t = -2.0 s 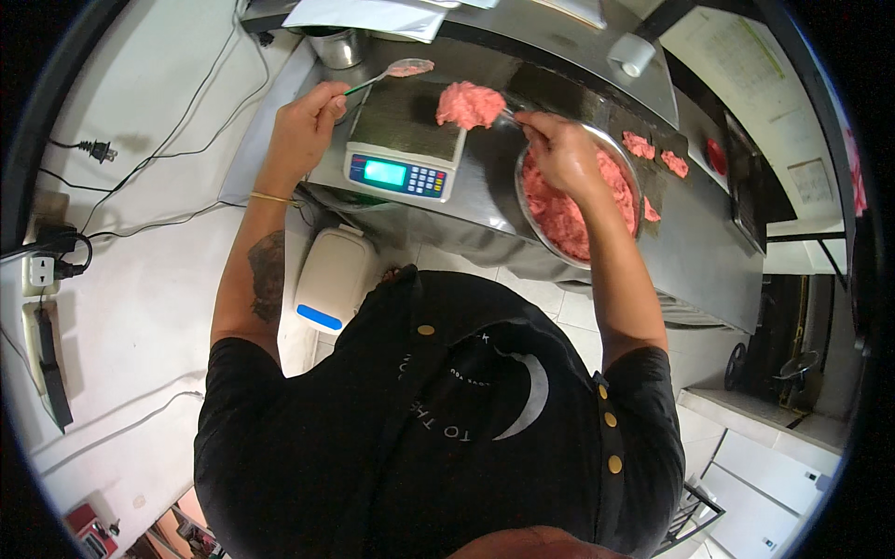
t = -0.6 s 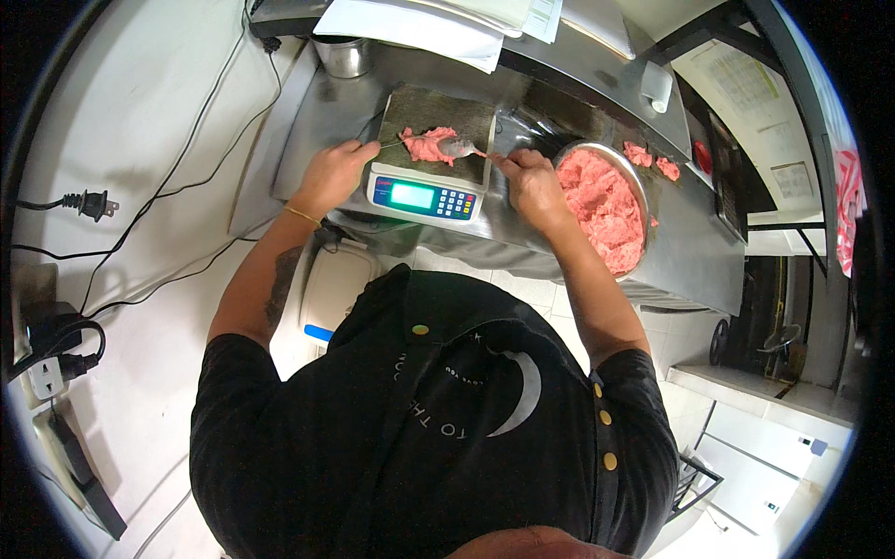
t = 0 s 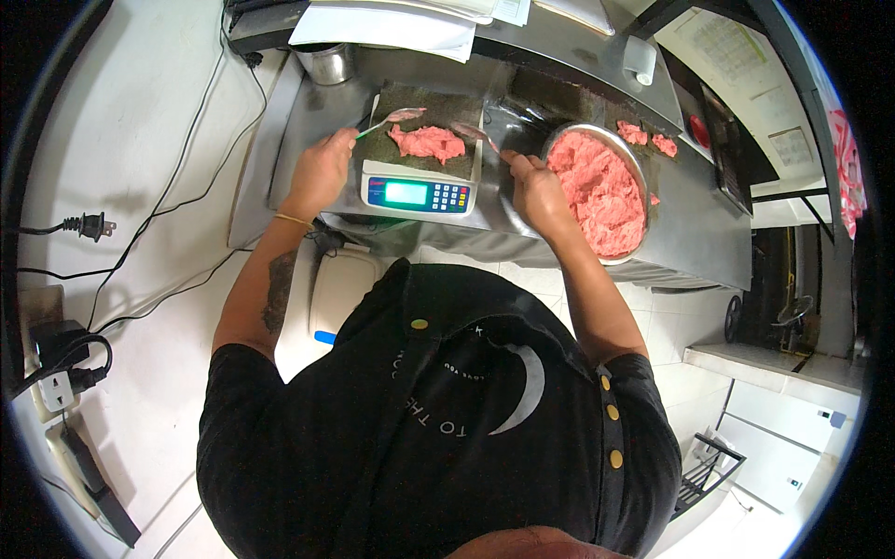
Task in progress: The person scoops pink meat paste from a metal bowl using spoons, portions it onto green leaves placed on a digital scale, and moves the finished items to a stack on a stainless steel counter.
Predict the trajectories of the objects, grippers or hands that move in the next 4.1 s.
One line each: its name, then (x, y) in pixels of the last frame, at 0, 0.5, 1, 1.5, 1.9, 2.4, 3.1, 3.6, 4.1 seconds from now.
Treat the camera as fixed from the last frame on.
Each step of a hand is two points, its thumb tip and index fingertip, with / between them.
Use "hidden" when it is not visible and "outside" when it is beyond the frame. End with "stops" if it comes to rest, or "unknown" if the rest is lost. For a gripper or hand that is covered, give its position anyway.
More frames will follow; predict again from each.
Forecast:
green-handled spoon: (385, 122) (377, 112) (386, 132) (390, 141) (396, 141) (398, 135) stops
large steel spoon: (487, 138) (508, 135) (502, 132) (468, 131) (467, 134) (462, 136) (456, 128) (468, 136) (455, 132)
left hand: (348, 145)/(353, 135) (341, 131)/(341, 124) (354, 142)/(362, 132) (363, 153)/(378, 139) (367, 152)/(383, 139) (373, 144)/(387, 132) (373, 132)/(391, 121) (371, 137)/(394, 128) (367, 144)/(391, 132)
right hand: (520, 175)/(505, 156) (536, 165)/(526, 152) (531, 154)/(521, 140) (495, 138)/(484, 133) (493, 142)/(482, 136) (488, 148)/(477, 138) (483, 151)/(469, 134) (487, 138)/(479, 137) (484, 140)/(471, 138)

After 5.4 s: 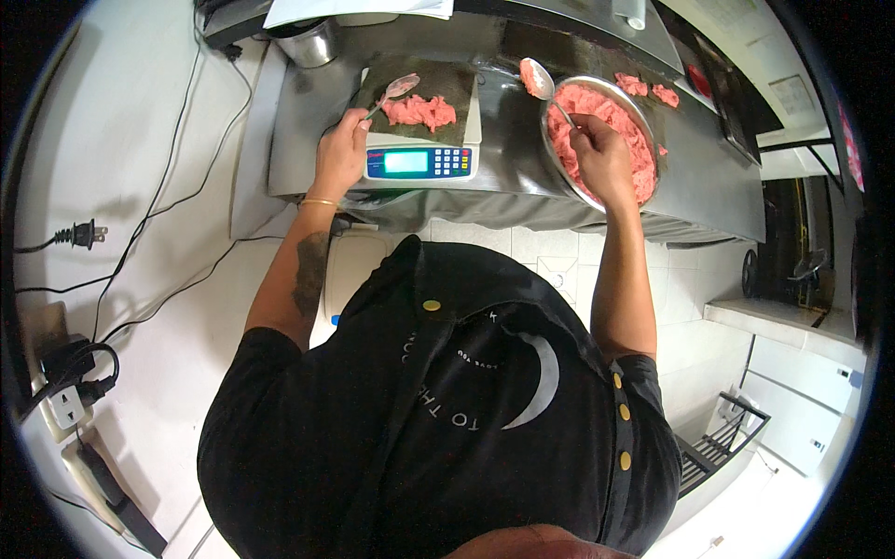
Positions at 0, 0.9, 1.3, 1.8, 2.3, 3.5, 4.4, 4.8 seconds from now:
green-handled spoon: (383, 101) (588, 157) (569, 155) (563, 147) (377, 89) (405, 111) (424, 64) (556, 122)
large steel spoon: (555, 102) (629, 168) (628, 193) (645, 147) (611, 114) (481, 100) (519, 86) (599, 149)
left hand: (364, 121)/(365, 114) (554, 183)/(571, 165) (542, 182)/(556, 160) (524, 167)/(544, 145) (349, 114)/(353, 98) (379, 129)/(397, 113) (395, 97)/(403, 80) (524, 145)/(539, 128)
right hand: (574, 130)/(569, 121) (632, 195)/(630, 180) (638, 217)/(633, 204) (654, 172)/(648, 156) (636, 143)/(627, 128) (507, 108)/(498, 102) (544, 106)/(534, 96) (610, 179)/(605, 167)

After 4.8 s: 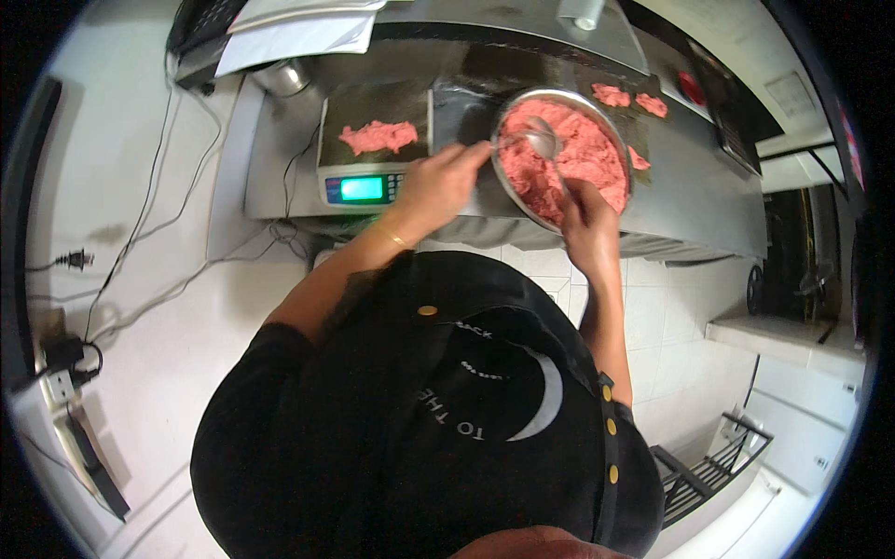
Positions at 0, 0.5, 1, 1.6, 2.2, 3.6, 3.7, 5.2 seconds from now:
green-handled spoon: (503, 143) (548, 166) (538, 173) (522, 186) (540, 176) (320, 144) (318, 137) (506, 181)
large steel spoon: (557, 168) (597, 188) (619, 197) (607, 200) (612, 206) (452, 105) (468, 105) (608, 202)
left hand: (469, 169)/(485, 150) (504, 178)/(527, 163) (499, 185)/(516, 171) (479, 198)/(499, 187) (497, 186)/(519, 174) (304, 165)/(313, 148) (299, 163)/(309, 146) (298, 227)/(306, 223)
right hand: (568, 200)/(565, 187) (622, 220)/(617, 207) (643, 223)/(636, 208) (636, 225)/(628, 211) (641, 228)/(632, 215) (481, 122)/(473, 110) (497, 124)/(488, 111) (351, 257)/(341, 243)

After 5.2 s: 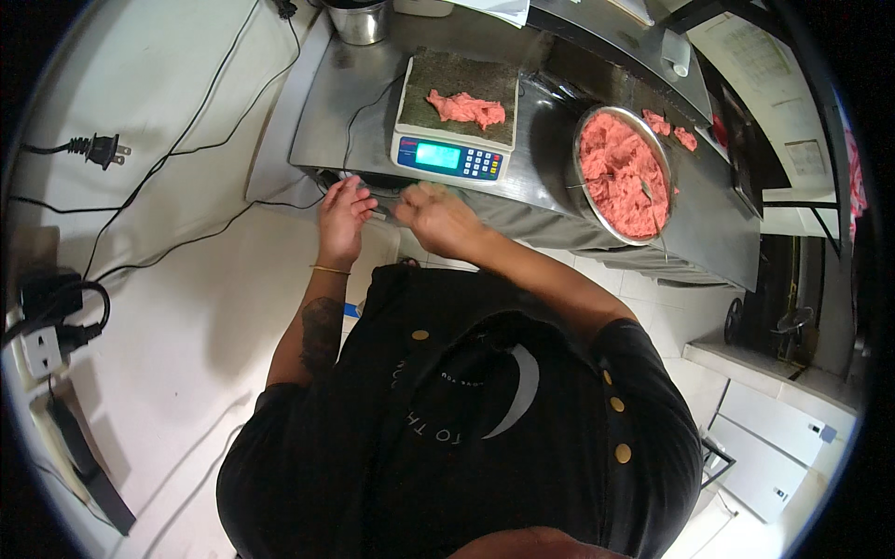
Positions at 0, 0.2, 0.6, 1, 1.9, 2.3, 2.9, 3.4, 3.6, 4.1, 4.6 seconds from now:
dark green seaweed sheet: (460, 98) (460, 98) (449, 96) (372, 142) (718, 256) (693, 203) (685, 182) stops
portion of pink meat paste: (467, 109) (467, 109) (464, 112) (380, 159) (715, 271) (694, 213) (683, 191) (692, 195) stops
left hand: (350, 182)/(356, 179) (359, 171)/(370, 170) (364, 153)/(385, 153) (303, 171)/(347, 147) (707, 236)/(724, 238) (695, 181)/(704, 199) (697, 168)/(684, 165) (707, 318)/(706, 312) (714, 258)/(703, 255) (569, 85)/(574, 68) (550, 85)/(564, 75)
right hand: (411, 222)/(402, 206) (408, 161)/(403, 137) (396, 145)/(398, 134) (345, 235)/(343, 212) (569, 420)/(564, 428) (586, 406)/(577, 411) (634, 376)/(629, 381) (597, 394)/(595, 399) (591, 384)/(587, 392) (581, 368)/(578, 374) (556, 379)/(556, 386)

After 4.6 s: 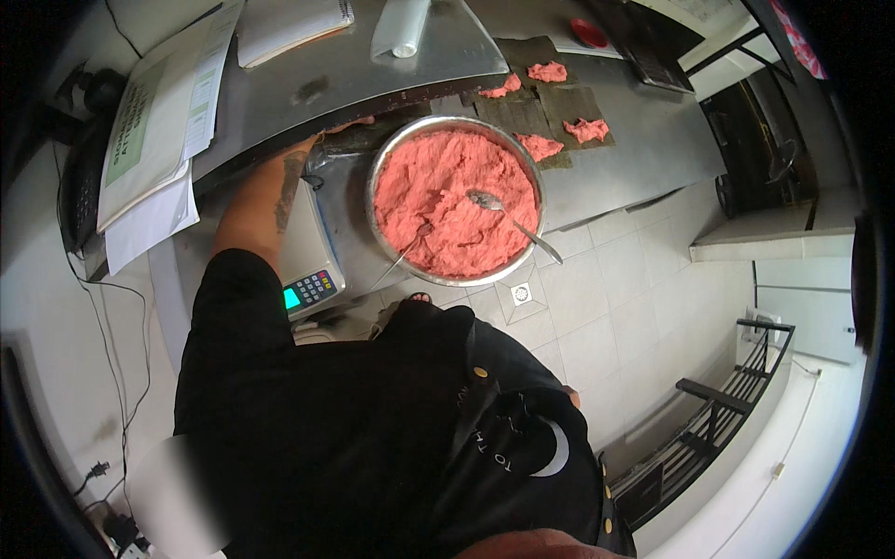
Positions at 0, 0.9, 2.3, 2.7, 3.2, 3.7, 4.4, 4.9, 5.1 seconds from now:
green-handled spoon: (401, 257) (401, 257) (397, 217) (399, 219) (398, 217) (402, 194) (356, 178) (199, 259) (204, 266)
large steel spoon: (517, 225) (517, 225) (536, 232) (520, 242) (509, 224) (481, 227) (489, 202) (302, 214) (281, 242)
dark green seaweed sheet: (350, 137) (276, 233) stops
portion of pink meat paste: hidden hidden hidden hidden hidden (465, 218) (451, 198) (273, 215) (261, 245)
left hand: (353, 141)/(366, 115) (283, 280)/(274, 263) (384, 243)/(392, 250) (386, 242)/(395, 251) (359, 222)/(367, 215) (371, 189)/(379, 183) (319, 189)/(318, 178) (197, 282)/(196, 277) (201, 287)/(199, 280)
right hand: (549, 385)/(555, 388) (580, 253)/(583, 241) (551, 255)/(548, 247) (527, 252)/(523, 242) (530, 238)/(527, 225) (495, 232)/(498, 225) (505, 204)/(503, 209) (326, 212)/(324, 199) (305, 236)/(297, 227)

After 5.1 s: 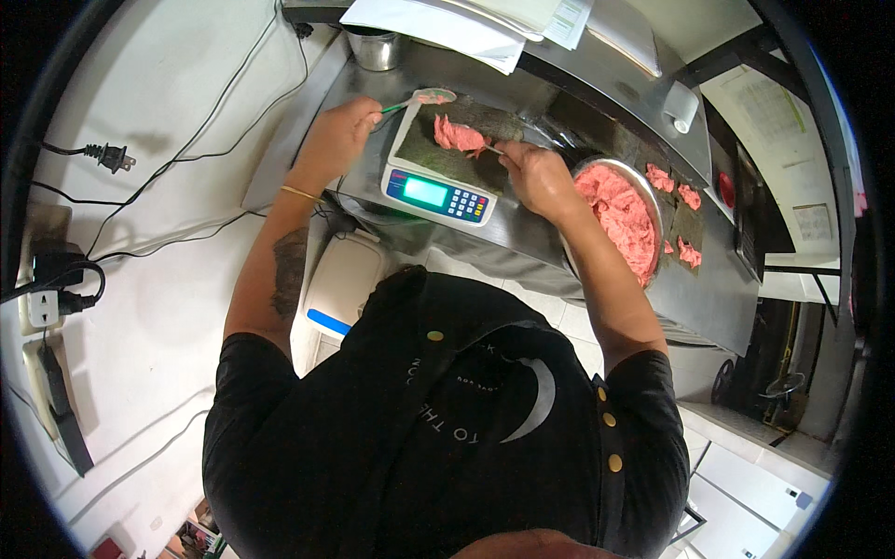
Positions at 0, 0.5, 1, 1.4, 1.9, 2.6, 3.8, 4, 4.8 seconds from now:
green-handled spoon: (407, 103) (428, 137) (426, 148) (416, 129) (400, 140) (576, 196) (421, 94) (414, 114) (411, 146)
large steel spoon: (489, 148) (484, 157) (493, 145) (492, 165) (516, 176) (633, 223) (529, 144) (489, 143) (490, 181)
portion of pink meat paste: (459, 136) (456, 145) (460, 148) (439, 145) (445, 148) stops
left hand: (378, 116)/(376, 111) (391, 147)/(400, 143) (390, 154)/(397, 150) (387, 136)/(387, 132) (372, 148)/(374, 144) (548, 186)/(559, 184) (386, 103)/(395, 93) (379, 122)/(390, 110) (389, 154)/(397, 145)
right hand: (504, 161)/(500, 150) (497, 172)/(495, 162) (516, 172)/(511, 160) (522, 208)/(506, 176) (540, 218)/(532, 185) (644, 247)/(642, 242) (552, 170)/(550, 160) (513, 161)/(511, 154) (511, 207)/(507, 198)

